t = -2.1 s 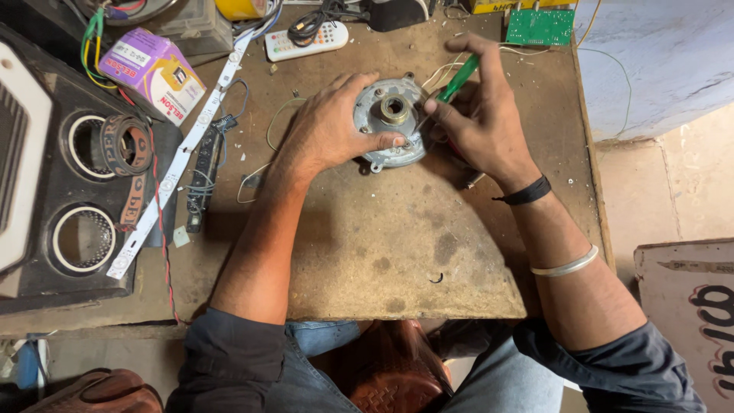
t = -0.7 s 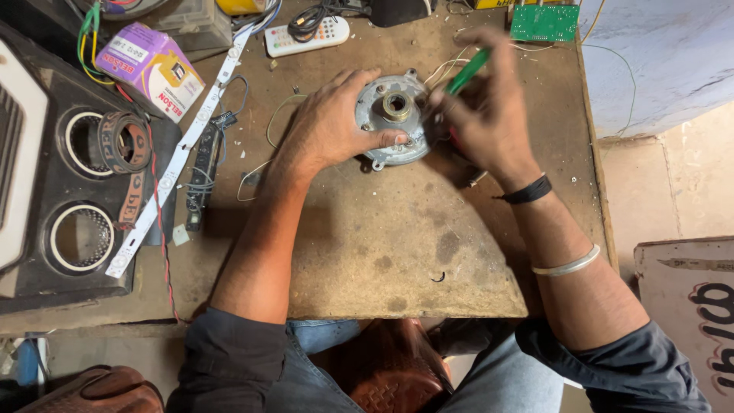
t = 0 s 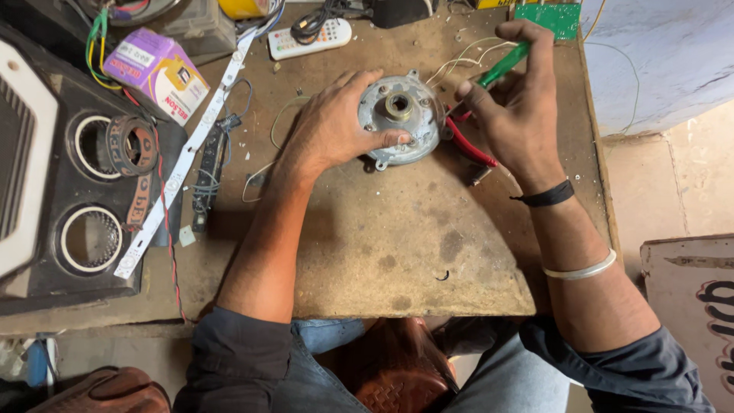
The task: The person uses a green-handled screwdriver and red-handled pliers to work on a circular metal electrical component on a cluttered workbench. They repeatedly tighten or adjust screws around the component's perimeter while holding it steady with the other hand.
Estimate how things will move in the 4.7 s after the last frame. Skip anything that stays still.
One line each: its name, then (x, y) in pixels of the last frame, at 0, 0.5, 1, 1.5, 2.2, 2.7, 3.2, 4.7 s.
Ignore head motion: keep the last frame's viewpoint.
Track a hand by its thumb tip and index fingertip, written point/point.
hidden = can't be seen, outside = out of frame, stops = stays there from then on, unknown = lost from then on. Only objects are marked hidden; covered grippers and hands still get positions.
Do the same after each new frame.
green-handled screwdriver: (489, 78) (480, 83) (469, 92) (463, 99) (460, 97) (468, 89) (466, 90) (463, 95)
right hand: (446, 101)/(480, 46) (444, 105)/(480, 50) (444, 99)/(478, 50) (452, 94)/(484, 46) (441, 101)/(476, 54) (446, 93)/(483, 53) (446, 97)/(478, 54) (443, 106)/(476, 66)

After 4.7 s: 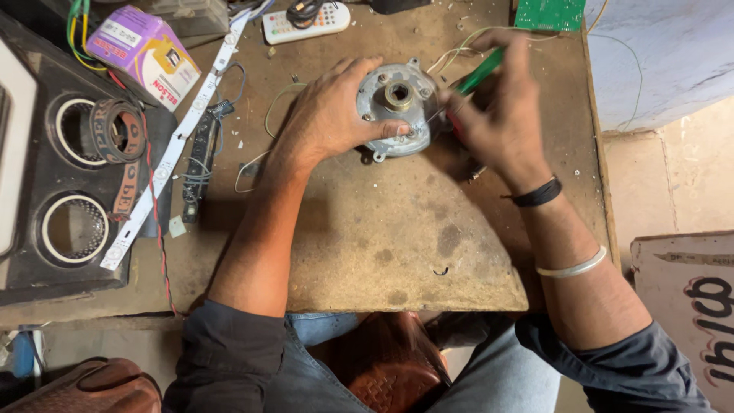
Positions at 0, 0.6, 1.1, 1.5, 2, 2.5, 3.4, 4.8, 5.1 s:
green-handled screwdriver: (468, 84) (455, 91) (486, 72) (430, 109) (427, 114) (438, 104) (435, 104) (429, 109) (426, 110)
left hand: (404, 135)/(375, 59) (406, 138)/(373, 59) (403, 116)/(370, 62) (396, 114)/(366, 64) (397, 114)/(369, 61) (398, 112)/(370, 62) (399, 111)/(368, 62) (395, 113)/(366, 63) (393, 114)/(366, 63)
right hand: (446, 95)/(482, 53) (434, 96)/(471, 56) (458, 70)/(510, 36) (417, 106)/(452, 85) (416, 113)/(444, 99) (412, 107)/(445, 81) (421, 97)/(459, 74) (407, 114)/(442, 88) (406, 117)/(434, 89)

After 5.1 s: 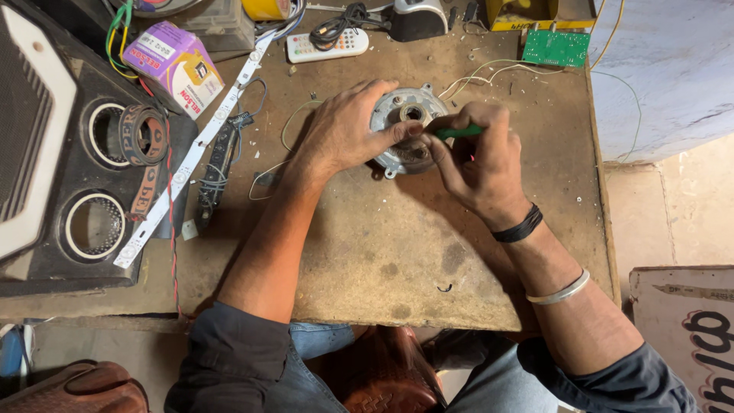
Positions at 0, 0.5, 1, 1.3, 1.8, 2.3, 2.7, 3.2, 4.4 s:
green-handled screwdriver: (446, 132) (446, 133) (443, 134) (440, 134) (454, 123) (482, 108) (466, 118) (483, 107) (482, 109)
left hand: (414, 133)/(389, 86) (414, 117)/(391, 90) (417, 118)/(394, 90) (414, 119)/(393, 90) (412, 120)/(391, 91) (409, 120)/(388, 91) (412, 117)/(390, 87) (420, 152)/(392, 83) (433, 140)/(384, 96)
right hand: (426, 137)/(455, 114) (429, 137)/(456, 115) (427, 138)/(452, 118) (427, 142)/(455, 120) (435, 123)/(472, 99) (451, 115)/(491, 92) (446, 113)/(487, 99) (459, 105)/(505, 94) (451, 104)/(492, 95)

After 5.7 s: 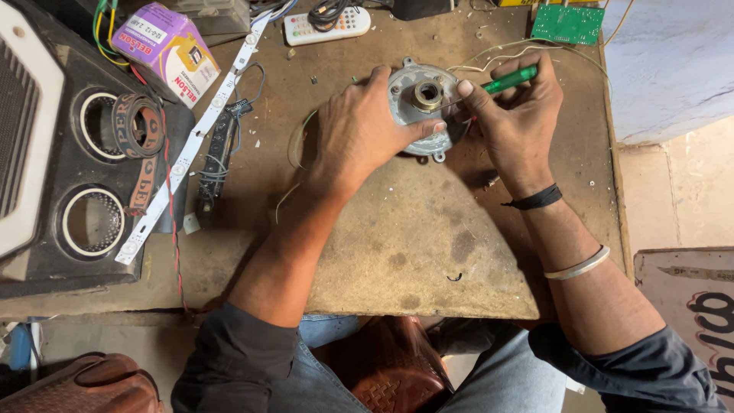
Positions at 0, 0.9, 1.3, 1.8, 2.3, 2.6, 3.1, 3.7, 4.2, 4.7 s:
green-handled screwdriver: (491, 87) (491, 100) (489, 101) (492, 98) (500, 92) (453, 90) (447, 83) (474, 90) (480, 108) (487, 105)
round metal electrical component: (424, 109) (428, 110) (425, 108) (425, 109) (419, 117) (378, 129) (398, 119) (366, 110) (400, 113) (426, 111)
left hand: (439, 132)/(388, 85) (438, 129)/(438, 74) (435, 125)/(438, 76) (430, 131)/(437, 75) (418, 126)/(416, 79) (401, 128)/(395, 89) (454, 114)/(457, 81) (392, 113)/(391, 85) (371, 112)/(369, 75) (411, 118)/(410, 64)
right hand: (462, 84)/(498, 79) (470, 99)/(482, 98) (466, 98)/(474, 100) (469, 97)/(477, 98) (466, 91)/(480, 88) (429, 99)/(435, 95) (427, 95)/(432, 88) (453, 96)/(458, 94) (453, 125)/(462, 112) (473, 125)/(473, 103)

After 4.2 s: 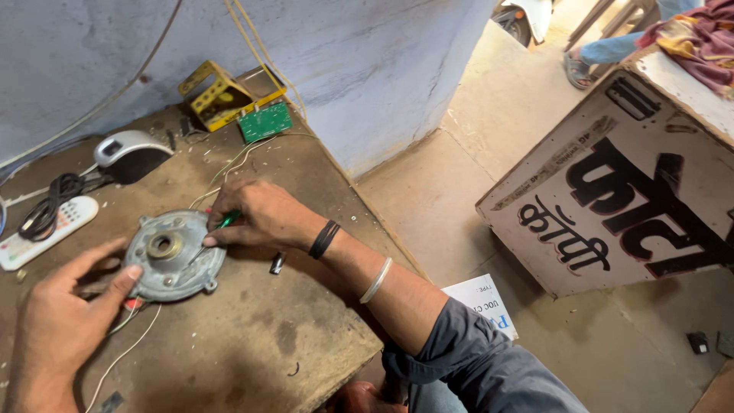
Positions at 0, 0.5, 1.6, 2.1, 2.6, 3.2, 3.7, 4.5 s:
green-handled screwdriver: (225, 221) (222, 220) (235, 217) (238, 217) (242, 210) (246, 208) (250, 207) (230, 199)
round metal electrical component: (173, 256) (177, 250) (186, 245) (189, 247) (187, 245) (186, 243) (189, 243) (182, 245)
left hand: (140, 273)/(121, 244) (168, 263)/(141, 225) (207, 254)/(178, 215) (208, 253)/(179, 215) (208, 251)/(181, 214) (210, 247)/(184, 213) (212, 247)/(184, 213) (67, 230)/(70, 236)
right hand: (207, 247)/(216, 230) (221, 240)/(210, 225) (223, 232)/(226, 220) (225, 231)/(234, 222) (233, 221)/(235, 214) (236, 218)/(244, 210) (233, 217)/(244, 210) (229, 201)/(235, 197)

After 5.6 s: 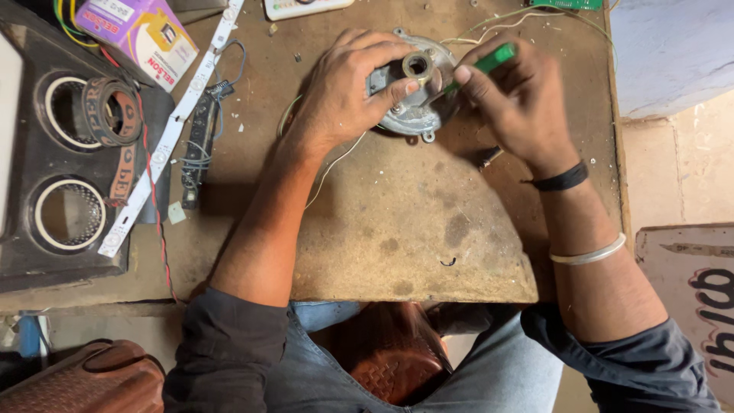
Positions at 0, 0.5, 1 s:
right hand: (473, 64)/(476, 69) (462, 64)/(464, 71) (459, 74)/(461, 78)

